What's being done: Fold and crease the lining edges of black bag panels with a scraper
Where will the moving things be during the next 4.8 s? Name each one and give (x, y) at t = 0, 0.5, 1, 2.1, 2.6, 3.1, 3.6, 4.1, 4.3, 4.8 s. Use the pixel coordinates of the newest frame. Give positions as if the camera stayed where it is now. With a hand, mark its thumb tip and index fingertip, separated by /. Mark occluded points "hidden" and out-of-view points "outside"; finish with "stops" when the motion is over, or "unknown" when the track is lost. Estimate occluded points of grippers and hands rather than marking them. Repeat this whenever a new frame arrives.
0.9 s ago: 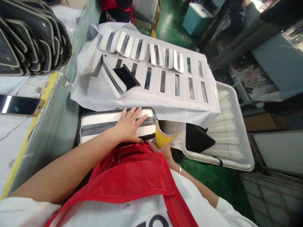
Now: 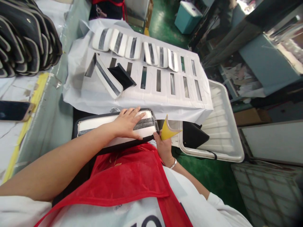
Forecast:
yellow plastic scraper: (167, 132) (147, 137) (145, 135) (141, 138) (143, 140) (151, 130) (171, 102) (159, 99) stops
left hand: (140, 138)/(145, 113) (138, 146)/(138, 140) (137, 142)/(140, 137) (137, 142)/(138, 142) (133, 143)/(133, 142) (132, 143)/(133, 144) (134, 142)/(135, 142) (134, 139)/(135, 140) (137, 141)/(140, 136) (137, 142)/(139, 142)
right hand: (154, 132)/(158, 135) (151, 141)/(147, 138) (148, 139)/(148, 138) (145, 141)/(145, 143) (146, 142)/(144, 142) (147, 136)/(145, 135) (164, 110)/(166, 105) (162, 104)/(162, 98) (162, 104)/(163, 97) (148, 143)/(146, 139)

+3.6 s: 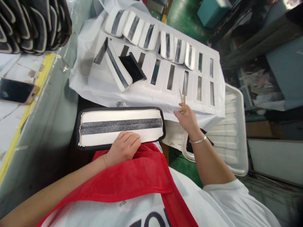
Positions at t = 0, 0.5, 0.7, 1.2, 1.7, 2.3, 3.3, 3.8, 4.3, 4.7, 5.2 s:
yellow plastic scraper: (184, 104) (169, 98) stops
black bag with white and grey striped panel: (121, 126) (122, 127) (123, 126) (122, 127) (122, 127) (122, 125) (129, 123) (128, 125) (126, 128) (120, 128) (119, 127)
left hand: (139, 143)/(139, 144) (139, 140)/(139, 141) (142, 143)/(146, 137) (141, 144)/(143, 144) (141, 141)/(141, 142) (142, 136)/(143, 135) (146, 137)/(141, 139) unknown
right hand: (175, 112)/(178, 106) (172, 103)/(173, 97) (172, 104)/(173, 97) (153, 147)/(151, 142) (151, 140)/(154, 140) (151, 136)/(154, 137) unknown

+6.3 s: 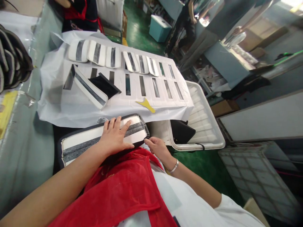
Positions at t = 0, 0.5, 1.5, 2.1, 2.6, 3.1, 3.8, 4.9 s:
black bag with white and grey striped panel: (105, 141) (105, 138) (104, 137) (104, 136) (103, 138) (103, 138) (107, 138) (110, 131)
left hand: (132, 145)/(129, 122) (132, 142)/(130, 120) (132, 142)/(130, 120) (130, 142)/(130, 119) (129, 143)/(130, 119) (133, 146)/(130, 118) (135, 141)/(130, 116) (125, 143)/(125, 122)
right hand: (145, 141)/(148, 147) (141, 136)/(140, 145) (137, 137)/(134, 148) (134, 138)/(130, 149) (124, 144)/(124, 155) (120, 145)/(118, 160) (115, 149)/(115, 163) (143, 129)/(145, 139)

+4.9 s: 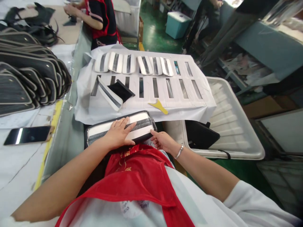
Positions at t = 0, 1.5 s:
black bag with white and grey striped panel: (121, 131) (120, 138)
left hand: (134, 143)/(134, 123) (134, 152)/(135, 123)
right hand: (151, 130)/(152, 140) (142, 149)/(145, 142)

